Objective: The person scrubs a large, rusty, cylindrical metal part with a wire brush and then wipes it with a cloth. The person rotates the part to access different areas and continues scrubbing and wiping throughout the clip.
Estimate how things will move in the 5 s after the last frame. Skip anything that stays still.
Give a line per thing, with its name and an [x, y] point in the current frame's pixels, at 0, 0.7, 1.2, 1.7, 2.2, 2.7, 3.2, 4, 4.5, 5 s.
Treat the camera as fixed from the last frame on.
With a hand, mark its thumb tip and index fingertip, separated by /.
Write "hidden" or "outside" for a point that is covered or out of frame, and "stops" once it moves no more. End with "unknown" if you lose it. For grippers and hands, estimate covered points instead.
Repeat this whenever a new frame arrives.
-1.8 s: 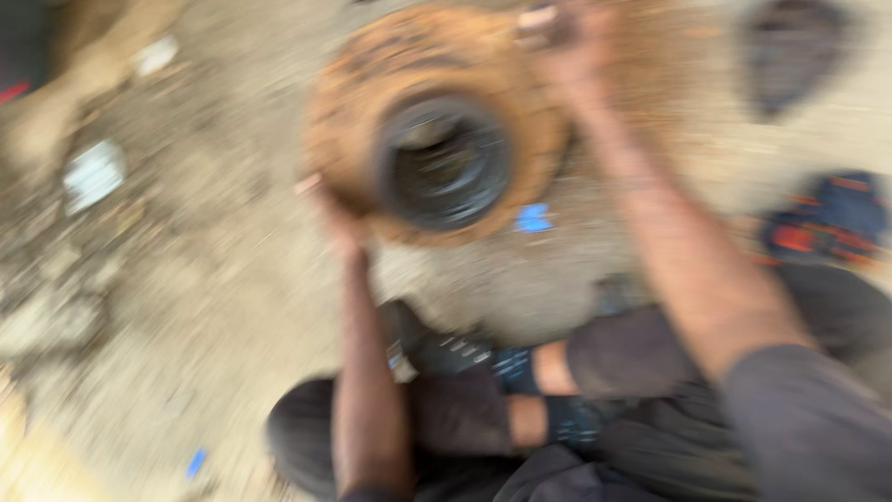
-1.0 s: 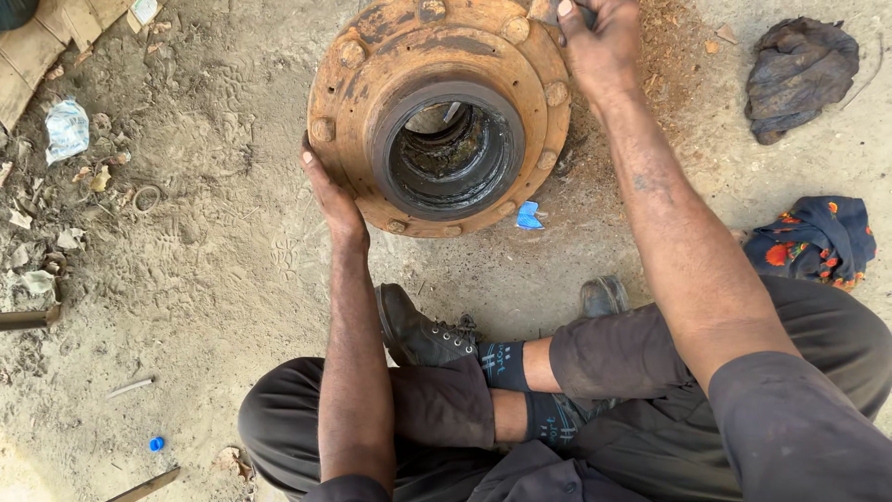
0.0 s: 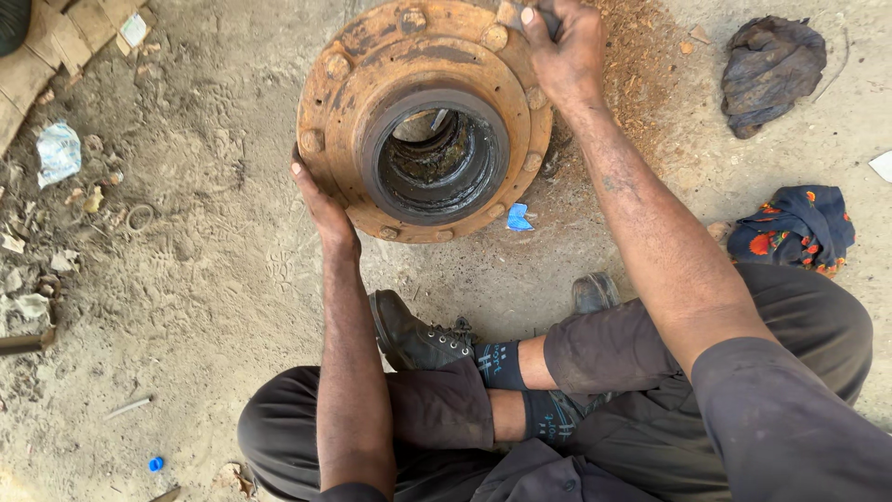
small dark-handled scraping brush: [530, 18] [551, 13] [535, 17] [534, 14] [546, 15] [550, 34] [554, 75] [558, 77] [542, 50] [528, 60]
right hand: [534, 13]/[530, 25] [551, 6]/[545, 15] [533, 2]/[545, 5] [533, 10]/[530, 23] [545, 15]/[541, 23] [547, 33]/[552, 37] [555, 70]/[556, 72] [552, 72]/[558, 83] [541, 52]/[538, 64] [518, 62]/[510, 72]

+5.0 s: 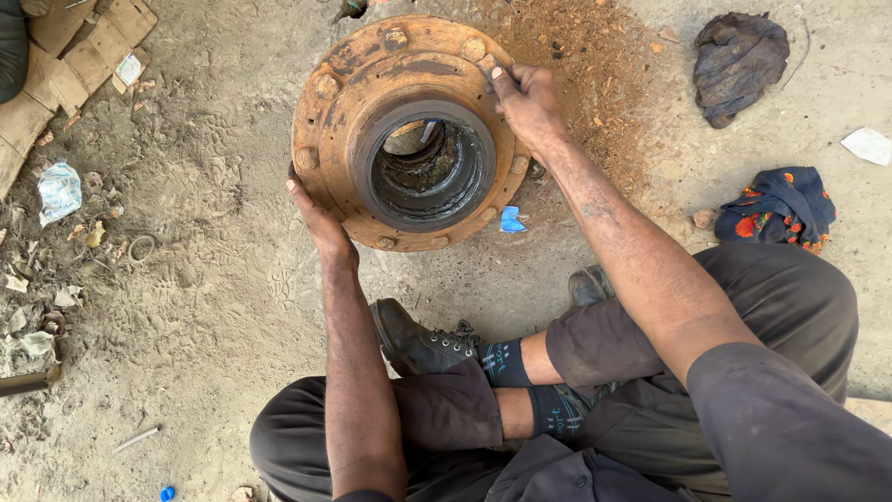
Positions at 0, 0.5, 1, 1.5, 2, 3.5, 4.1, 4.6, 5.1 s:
small dark-handled scraping brush: [500, 72] [509, 74] [523, 64] [543, 67] [539, 84] [529, 94] [542, 83] [575, 32] [535, 107]
left hand: [291, 186]/[292, 168] [290, 186]/[292, 168] [291, 192]/[291, 179] [291, 192]/[289, 175] [291, 191]/[287, 173] [295, 183]/[299, 161] [299, 172]/[301, 162] stops
right hand: [491, 75]/[484, 85] [504, 74]/[503, 89] [516, 67]/[523, 85] [535, 74]/[538, 89] [535, 90]/[539, 96] [522, 95]/[518, 92] [530, 73]/[529, 72] [558, 31]/[560, 44] [537, 89]/[534, 84]

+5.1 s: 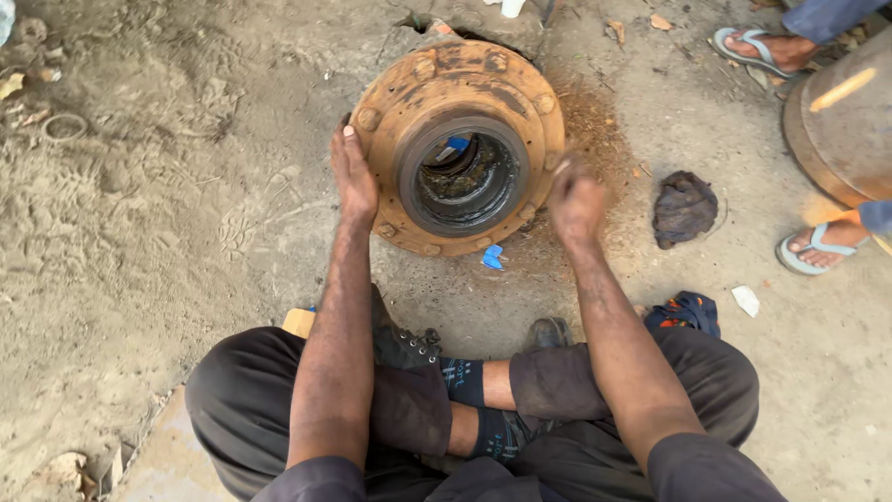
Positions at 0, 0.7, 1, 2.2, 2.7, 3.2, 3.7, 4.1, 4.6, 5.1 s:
small dark-handled scraping brush: [567, 170] [560, 202] [554, 205] [541, 206] [552, 181] [556, 184] [549, 172] [547, 168] [547, 26] hidden
left hand: [349, 130]/[343, 120] [346, 129]/[345, 114] [339, 127]/[341, 116] [349, 123]/[342, 122] [350, 129]/[344, 120] [346, 139]/[341, 125] [336, 123]/[353, 116] [339, 115]/[344, 115] [388, 13]/[389, 15] [422, 42]/[395, 50]
right hand: [576, 158]/[573, 153] [558, 194]/[556, 202] [553, 203]/[553, 206] [533, 194]/[538, 184] [543, 179]/[533, 184] [550, 180]/[544, 182] [549, 173]/[539, 173] [551, 159]/[547, 164] [546, 34]/[544, 33] [511, 41]/[510, 37]

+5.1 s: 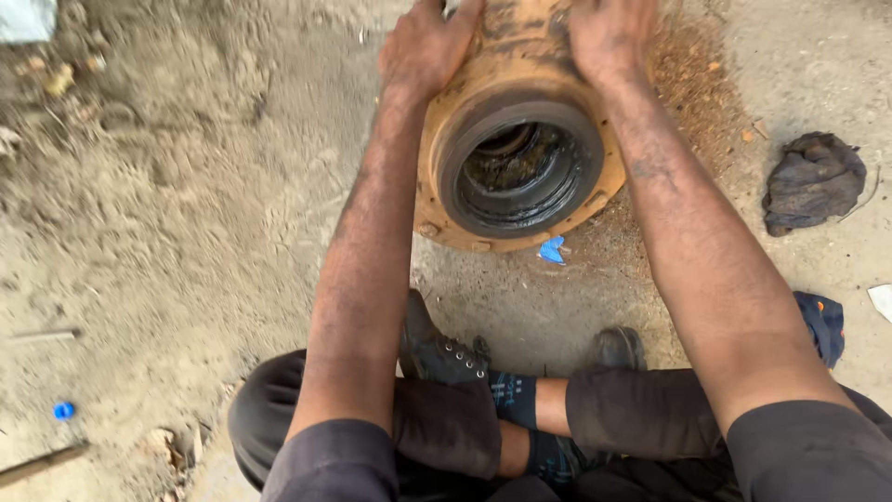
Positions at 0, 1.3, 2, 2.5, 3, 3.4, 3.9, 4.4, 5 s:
rusty metal wheel hub: [519, 123] [555, 215] [552, 184] [515, 86] [538, 73] [530, 84] [564, 101] [541, 115] [507, 135]
small dark-handled scraping brush: hidden [705, 159] [759, 98] outside outside outside outside outside [608, 78]
left hand: outside/[443, 5] [640, 291]/[610, 226] [589, 182]/[553, 116] outside [479, 3]/outside outside [501, 8]/[482, 8] [429, 74]/[426, 66] [387, 85]/[420, 73]
right hand: outside [706, 163]/[691, 161] [753, 105]/[728, 104] outside outside outside outside outside [611, 83]/[611, 67]

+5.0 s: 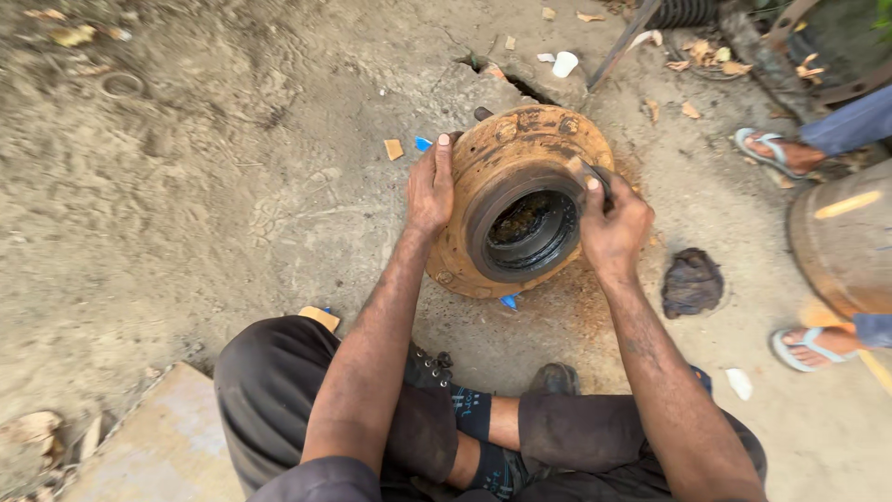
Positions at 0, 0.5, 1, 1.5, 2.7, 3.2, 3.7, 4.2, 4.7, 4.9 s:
rusty metal wheel hub: [516, 201] [502, 198] [485, 199] stops
small dark-handled scraping brush: [591, 181] [562, 178] [574, 167] [559, 170] [547, 197] [543, 182] [540, 189] [561, 177] [540, 193] [551, 176]
left hand: [439, 138]/[455, 138] [445, 134]/[466, 152] [445, 129]/[472, 156] [446, 127]/[472, 155] [446, 125]/[475, 151] [444, 124]/[472, 153] [443, 125]/[472, 148] [447, 125]/[477, 157] stops
right hand: [594, 185]/[593, 175] [550, 181]/[542, 170] [568, 165]/[561, 160] [548, 175]/[550, 155] [548, 184]/[545, 167] [541, 179]/[540, 166] [534, 182]/[532, 165] [557, 175]/[560, 157] [540, 183]/[537, 166] [543, 180]/[540, 161]

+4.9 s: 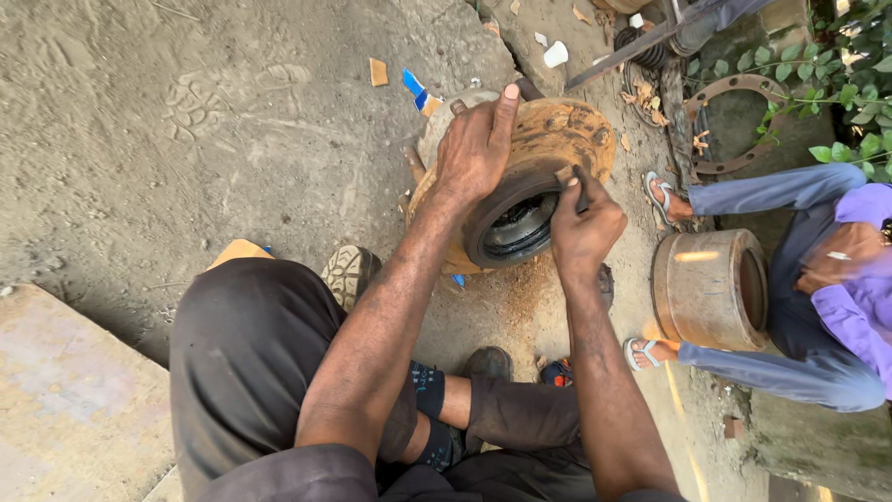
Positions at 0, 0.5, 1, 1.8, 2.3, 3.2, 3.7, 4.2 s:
small dark-handled scraping brush: [574, 185] [594, 197] [577, 186] [542, 191] [557, 176] [546, 181] [515, 205] [520, 199]
right hand: [565, 186]/[569, 166] [589, 195]/[592, 176] [575, 178]/[573, 161] [556, 178]/[553, 162] [550, 169]/[549, 151] [540, 180]/[537, 164] [519, 198]/[517, 181] [523, 187]/[520, 170]

